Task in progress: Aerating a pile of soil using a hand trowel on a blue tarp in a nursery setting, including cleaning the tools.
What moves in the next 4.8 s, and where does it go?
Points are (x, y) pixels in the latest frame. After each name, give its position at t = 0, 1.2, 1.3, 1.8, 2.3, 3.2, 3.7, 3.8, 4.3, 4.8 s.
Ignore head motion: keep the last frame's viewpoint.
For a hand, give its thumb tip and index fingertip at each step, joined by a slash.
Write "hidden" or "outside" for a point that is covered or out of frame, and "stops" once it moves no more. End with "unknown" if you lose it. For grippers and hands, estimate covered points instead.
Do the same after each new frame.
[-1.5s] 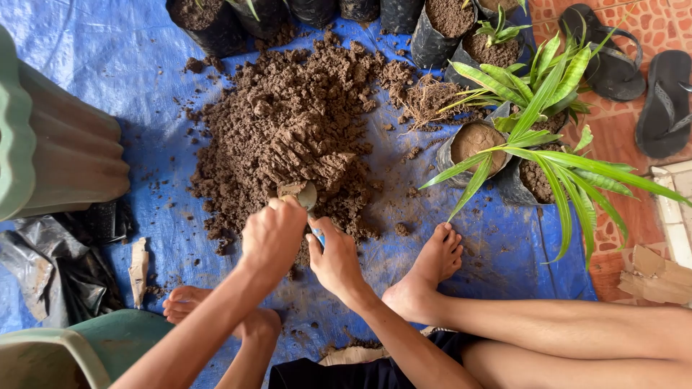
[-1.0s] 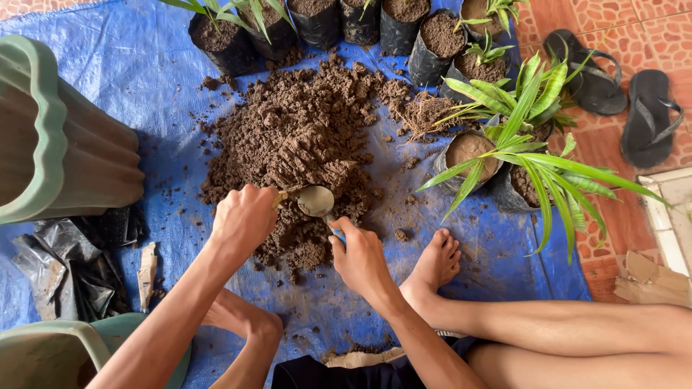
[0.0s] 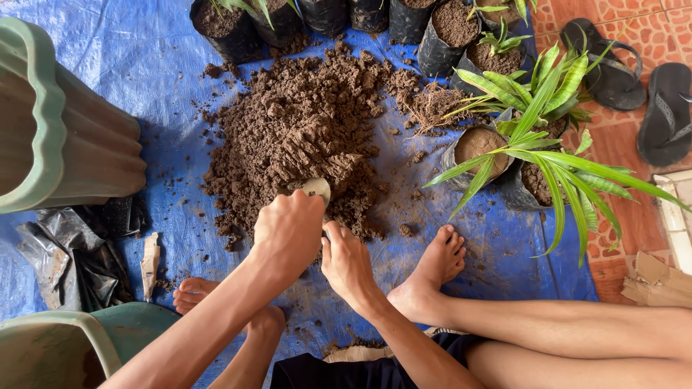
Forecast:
hand trowel with blue handle: (322, 200) hidden hidden (330, 228) (323, 201) (317, 209) (320, 207) (320, 206) (328, 208) (321, 206)
left hand: (300, 216)/(301, 224) (311, 207)/(317, 213) (313, 202)/(316, 211) (310, 196)/(310, 203) (306, 198)/(309, 200) (295, 198)/(293, 198) (290, 202)/(289, 196) (295, 196)/(292, 193) (304, 202)/(308, 208) (278, 193)/(287, 195)

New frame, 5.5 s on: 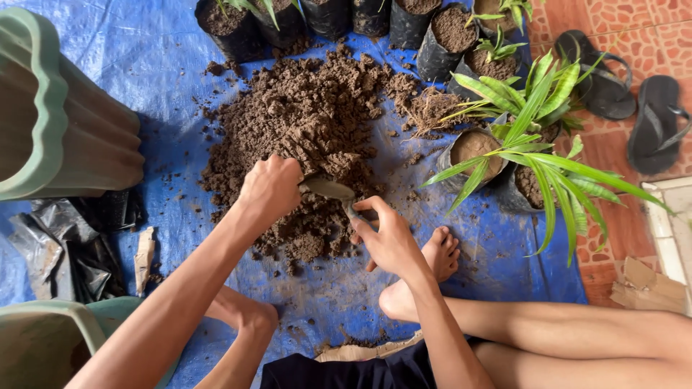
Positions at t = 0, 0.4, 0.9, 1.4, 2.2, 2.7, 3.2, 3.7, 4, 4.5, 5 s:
metal scraper with yellow handle: (303, 186) (324, 181) (328, 218) (322, 213) (323, 229) (324, 219) (312, 196) (326, 210) (309, 200) (312, 196) (305, 191)
left hand: (286, 185)/(290, 182) (295, 207)/(303, 210) (323, 246)/(318, 219) (318, 244)/(317, 217) (303, 270)/(320, 231) (311, 255)/(314, 219) (306, 219)/(313, 199) (319, 238)/(328, 223) (300, 227)/(307, 206) (304, 220)/(307, 199) (284, 194)/(285, 169)
right hand: (357, 221)/(355, 209) (355, 210)/(354, 212) (353, 215)/(357, 232) (348, 219)/(336, 227) (363, 214)/(352, 210) (358, 214)/(367, 232) (350, 211)/(358, 230) (346, 205)/(354, 225) (348, 216)/(357, 235) (351, 211)/(355, 229) (345, 213)/(341, 207)

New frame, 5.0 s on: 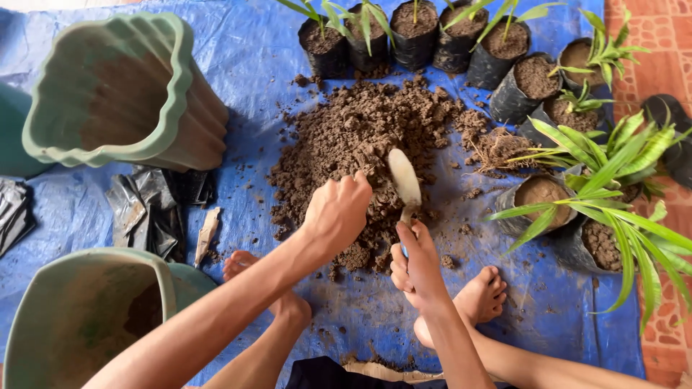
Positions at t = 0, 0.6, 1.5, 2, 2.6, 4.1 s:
hand trowel with blue handle: (409, 198) (387, 195) (383, 222) (381, 207) (382, 195) (352, 218)
metal scraper with yellow handle: (365, 199) (358, 192) (351, 218) (355, 227) (340, 211) (325, 203)
left hand: (352, 196)/(356, 174) (346, 198)/(347, 200) (352, 233)/(342, 234) (342, 250)/(334, 241) (337, 241)/(327, 226) (321, 231)/(311, 224)
right hand: (406, 224)/(400, 219) (385, 224)/(388, 223) (384, 246)/(381, 243) (382, 226)/(380, 235) (378, 212)/(379, 225) (358, 238)/(351, 253)

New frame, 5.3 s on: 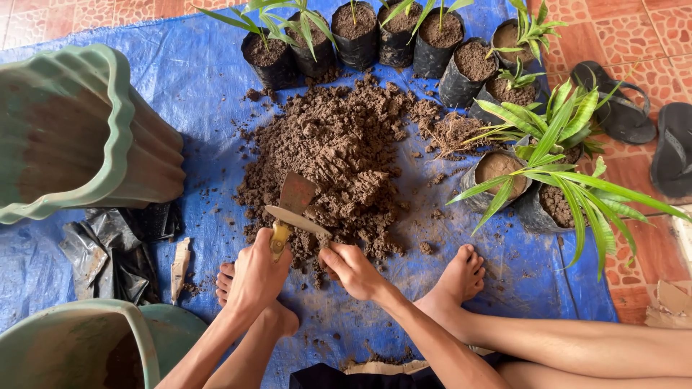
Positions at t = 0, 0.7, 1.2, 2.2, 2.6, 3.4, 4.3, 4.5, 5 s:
hand trowel with blue handle: (317, 230) (313, 238) (316, 227) (323, 227) (330, 221) (320, 226) (320, 226) (333, 200) (313, 227)
metal scraper with yellow handle: (287, 217) (285, 224) (284, 225) (288, 232) (292, 237) (283, 242) (285, 240) (295, 227) (287, 244)
left hand: (287, 250)/(278, 245) (283, 256)/(276, 249) (287, 252)/(280, 245) (290, 258)/(283, 249) (290, 263)/(285, 251) (278, 266)/(275, 256) (289, 261)/(290, 259) (294, 255)/(289, 245) (292, 265)/(285, 252)
right hand: (325, 249)/(323, 270) (314, 256)/(319, 274) (325, 249)/(323, 271) (334, 244)/(331, 267) (342, 234)/(341, 251) (330, 238)/(344, 258) (331, 240)/(338, 253) (338, 210)/(343, 231) (320, 237)/(328, 259)

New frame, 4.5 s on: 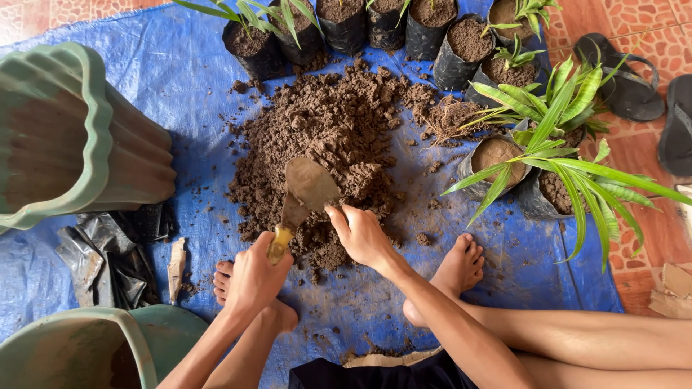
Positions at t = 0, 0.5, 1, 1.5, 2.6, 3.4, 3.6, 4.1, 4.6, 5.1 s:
hand trowel with blue handle: (324, 197) (305, 226) (337, 184) (312, 224) (313, 221) (310, 223) (323, 208) (317, 220) (311, 218) (355, 183)
metal scraper with yellow handle: (287, 227) (280, 245) (290, 220) (283, 243) (284, 242) (282, 237) (281, 225) (281, 234) (281, 236) (282, 229)
left hand: (287, 256)/(281, 246) (286, 267)/(279, 252) (290, 251)/(283, 240) (285, 268)/(277, 252) (279, 262)/(268, 243) (279, 260)/(271, 245) (277, 253)/(264, 241) (278, 258)/(270, 240) (276, 263)/(267, 244) (275, 257)/(263, 249)
right hand: (329, 208)/(336, 228) (313, 236)/(323, 257) (337, 203)/(337, 223) (321, 236)/(334, 255) (323, 238)/(328, 254) (318, 237)/(329, 258) (328, 225)/(338, 244) (324, 237)/(333, 256) (317, 237)/(328, 254) (350, 206)/(359, 221)

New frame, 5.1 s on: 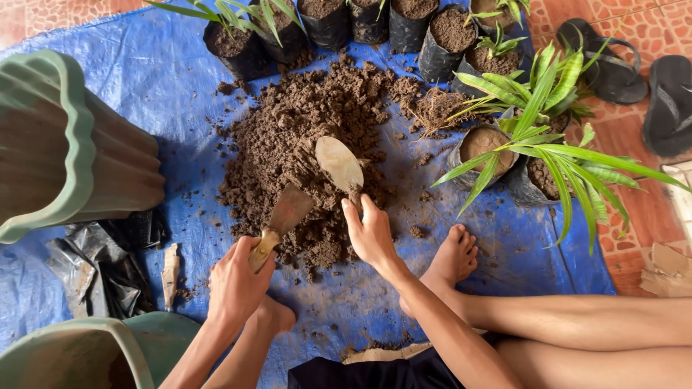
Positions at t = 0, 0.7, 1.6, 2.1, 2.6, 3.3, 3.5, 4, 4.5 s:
hand trowel with blue handle: (348, 180) (338, 191) (350, 187) (342, 192) (349, 188) (329, 208) (324, 211) (341, 191) (331, 198)
metal scraper with yellow handle: (276, 229) (298, 231) (294, 227) (299, 228) (301, 229) (290, 217) (280, 214) (294, 232) (288, 236)
left hand: (270, 258)/(258, 250) (300, 256)/(296, 253) (295, 260)/(283, 240) (304, 262)/(288, 250) (306, 264)/(290, 251) (299, 251)/(285, 242) (292, 240)/(278, 230) (283, 263)/(272, 238) (279, 266)/(266, 245)
right hand: (344, 204)/(353, 219) (327, 224)/(323, 233) (347, 215)/(335, 222) (333, 224)/(322, 234) (343, 218)/(330, 227) (323, 239)/(314, 253) (325, 238)/(310, 249) (353, 216)/(338, 230) (336, 230)/(329, 246)

